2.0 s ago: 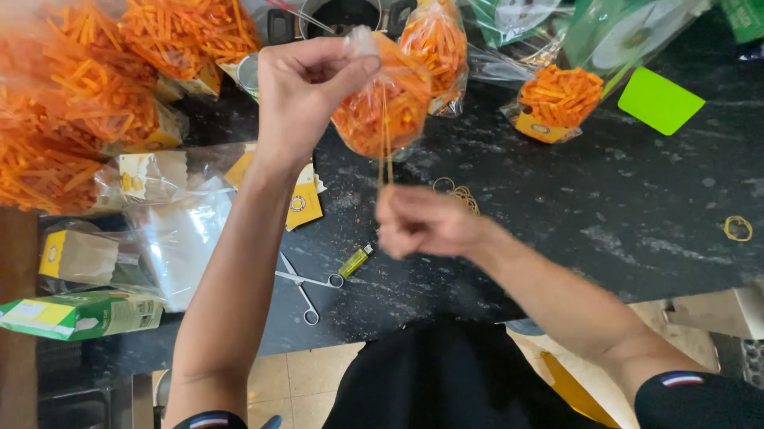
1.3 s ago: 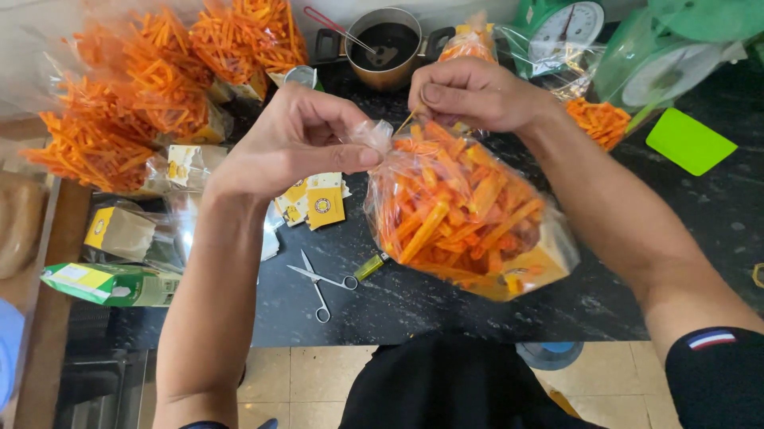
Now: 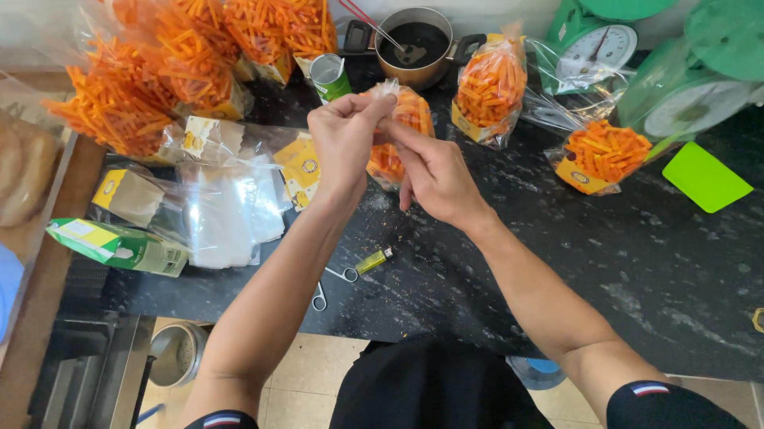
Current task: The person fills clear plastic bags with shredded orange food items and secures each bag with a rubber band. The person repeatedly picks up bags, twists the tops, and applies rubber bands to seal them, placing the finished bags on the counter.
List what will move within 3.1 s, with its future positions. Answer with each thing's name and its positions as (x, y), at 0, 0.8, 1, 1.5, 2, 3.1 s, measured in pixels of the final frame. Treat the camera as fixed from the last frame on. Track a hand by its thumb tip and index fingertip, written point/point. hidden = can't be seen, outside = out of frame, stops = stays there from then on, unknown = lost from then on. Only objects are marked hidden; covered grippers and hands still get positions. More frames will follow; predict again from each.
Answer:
clear bag of orange sticks: (400, 137) (410, 166) (411, 150) (420, 169) (414, 154) (411, 170)
left hand: (387, 100)/(389, 112) (402, 89)/(396, 104) (395, 95)/(394, 106) (421, 120)/(413, 121) (411, 122)/(403, 130) (416, 125)/(406, 122)
right hand: (402, 154)/(381, 130) (406, 162)/(424, 170) (449, 122)/(433, 102) (411, 135)/(417, 93) (416, 144)/(443, 72) (409, 139)/(413, 101)

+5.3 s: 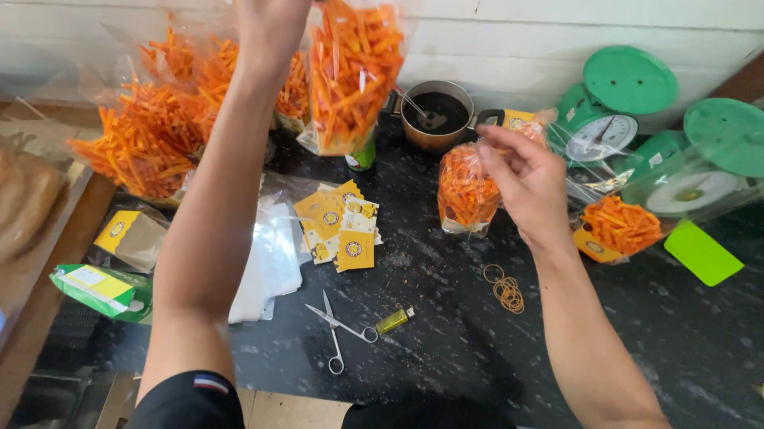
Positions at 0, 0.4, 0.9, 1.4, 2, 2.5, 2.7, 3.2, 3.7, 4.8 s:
clear bag of orange sticks: (352, 77) (425, 270) (446, 282) (454, 287) (460, 285) (461, 283) (452, 274) (464, 283) (494, 346) (468, 352)
tan rubber band: (493, 273) (493, 273) (493, 273) (493, 273) (493, 273) (493, 273) (493, 273) (498, 272) (489, 256) hidden
left hand: outside/(317, 11) (399, 194)/(403, 189) (447, 235)/(448, 220) (438, 235)/(444, 217) (452, 239)/(455, 222) (456, 239)/(457, 225) (442, 231)/(442, 220) (447, 238)/(449, 227) (469, 286)/(474, 271) (299, 348)/(302, 321)
right hand: (479, 155)/(481, 127) (459, 217)/(458, 210) (474, 260)/(480, 210) (455, 246)/(467, 237) (463, 241)/(466, 226) (467, 239)/(470, 226) (486, 243)/(483, 239) (500, 264)/(505, 260) (490, 245)/(494, 212) (320, 242)/(326, 268)

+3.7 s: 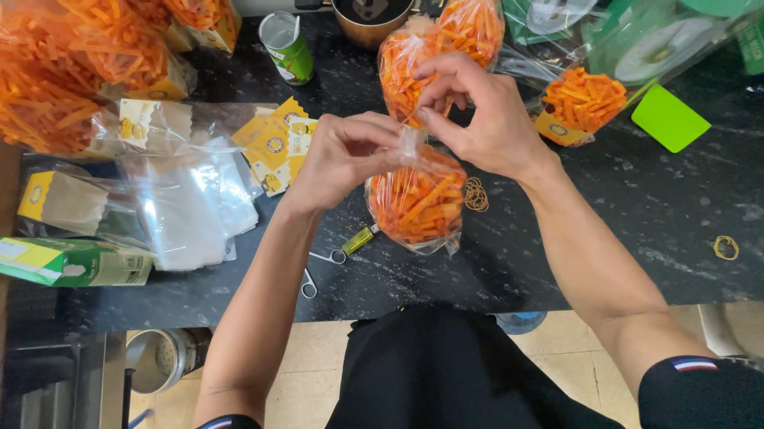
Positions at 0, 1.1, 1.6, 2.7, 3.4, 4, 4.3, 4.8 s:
clear bag of orange sticks: (417, 199) (377, 129) (232, 197) (316, 175) (330, 173) (341, 132) (348, 147) (339, 154)
tan rubber band: (420, 123) hidden (209, 120) (259, 124) hidden hidden hidden hidden
left hand: (407, 162)/(410, 146) (161, 199)/(164, 175) (170, 121)/(161, 129) (228, 114)/(230, 121) (291, 90)/(293, 100) (297, 85)/(300, 88) (321, 98)/(324, 94) (313, 107)/(307, 119)
right hand: (426, 117)/(423, 75) (219, 123)/(239, 156) (279, 81)/(297, 122) (285, 103)/(282, 125) (294, 139)/(294, 127) (364, 105)/(349, 102) (329, 113)/(320, 74) (327, 118)/(315, 95)

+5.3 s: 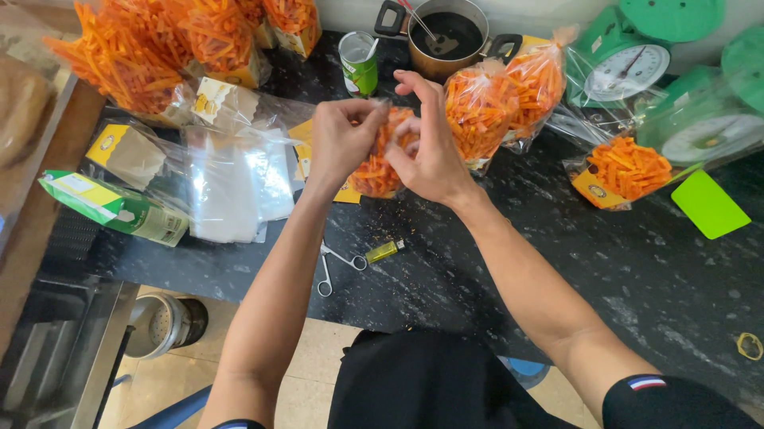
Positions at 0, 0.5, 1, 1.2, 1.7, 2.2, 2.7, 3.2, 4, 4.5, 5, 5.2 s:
clear bag of orange sticks: (382, 157) (385, 162) (385, 171) (389, 167) (489, 166) (564, 133) (550, 130) stops
clear bag of orange sticks: (291, 24) (291, 24) (291, 24) (291, 24) (291, 24) (291, 24) (291, 24) outside (315, 124) (412, 184) (413, 191) (416, 195)
left hand: (385, 105)/(386, 115) (377, 106)/(382, 111) (377, 128)/(388, 124) (364, 110)/(362, 124) (440, 140)/(446, 143) (498, 168)/(503, 162) (337, 86)/(338, 77) (213, 46)/(229, 45) (277, 34)/outside (442, 152)/(443, 140) (425, 153)/(432, 137) (416, 148)/(423, 136)
right hand: (392, 141)/(402, 77) (430, 116)/(411, 114) (382, 132)/(384, 97) (389, 123)/(387, 112) (542, 103)/(544, 92) (622, 89)/(645, 59) (369, 51)/(364, 38) outside (319, 30)/(314, 24) (430, 181)/(445, 152) (430, 171)/(438, 156) (429, 171)/(437, 155)

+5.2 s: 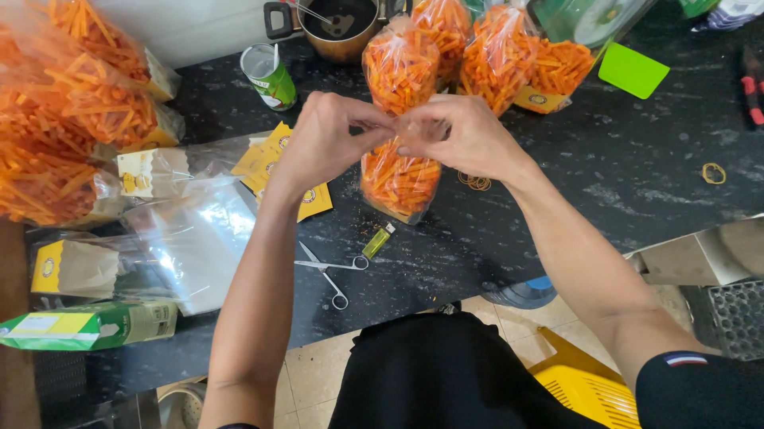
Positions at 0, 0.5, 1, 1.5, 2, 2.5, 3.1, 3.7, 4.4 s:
clear bag of orange sticks: (400, 179) (402, 168) (406, 174) (400, 171) (412, 195) (411, 195) (392, 154) (485, 222) (366, 131)
tan rubber band: hidden hidden hidden (465, 167) (430, 134) (418, 126) (438, 108) hidden hidden
left hand: (386, 133)/(388, 119) (395, 141)/(393, 118) (405, 143)/(408, 132) (401, 137)/(399, 133) (418, 157)/(419, 149) (414, 175)/(417, 161) (392, 110)/(388, 116) (399, 127)/(391, 134) (340, 107)/(344, 118)
right hand: (406, 150)/(406, 132) (410, 130)/(414, 116) (435, 131)/(430, 127) (468, 169)/(471, 165) (439, 138)/(441, 131) (432, 133)/(439, 125) (494, 95)/(494, 125) (377, 112)/(366, 140) (345, 149)/(333, 142)

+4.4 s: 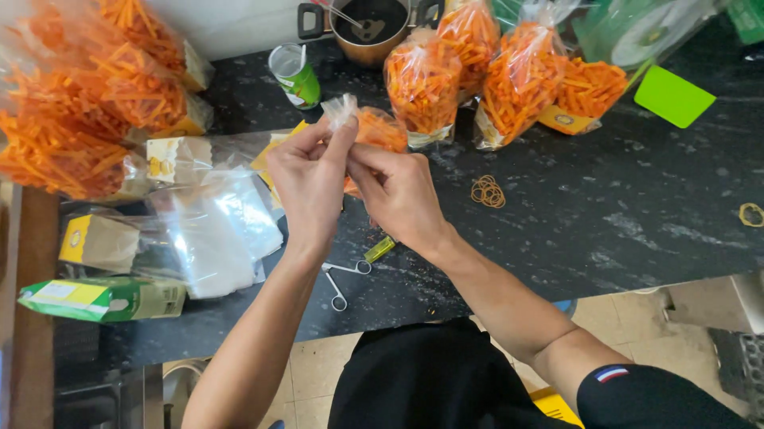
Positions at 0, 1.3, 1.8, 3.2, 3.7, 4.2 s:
clear bag of orange sticks: (376, 143) (375, 187) (376, 185) (354, 184) (369, 194) (373, 181)
left hand: (345, 121)/(350, 131) (369, 123)/(366, 133) (383, 139)/(381, 128) (366, 121)/(371, 129) (377, 137)/(381, 134) (362, 136)/(365, 152)
right hand: (346, 162)/(336, 154) (405, 146)/(391, 116) (387, 152)/(379, 110) (379, 155)/(384, 162) (385, 152)/(382, 125) (400, 138)/(398, 129)

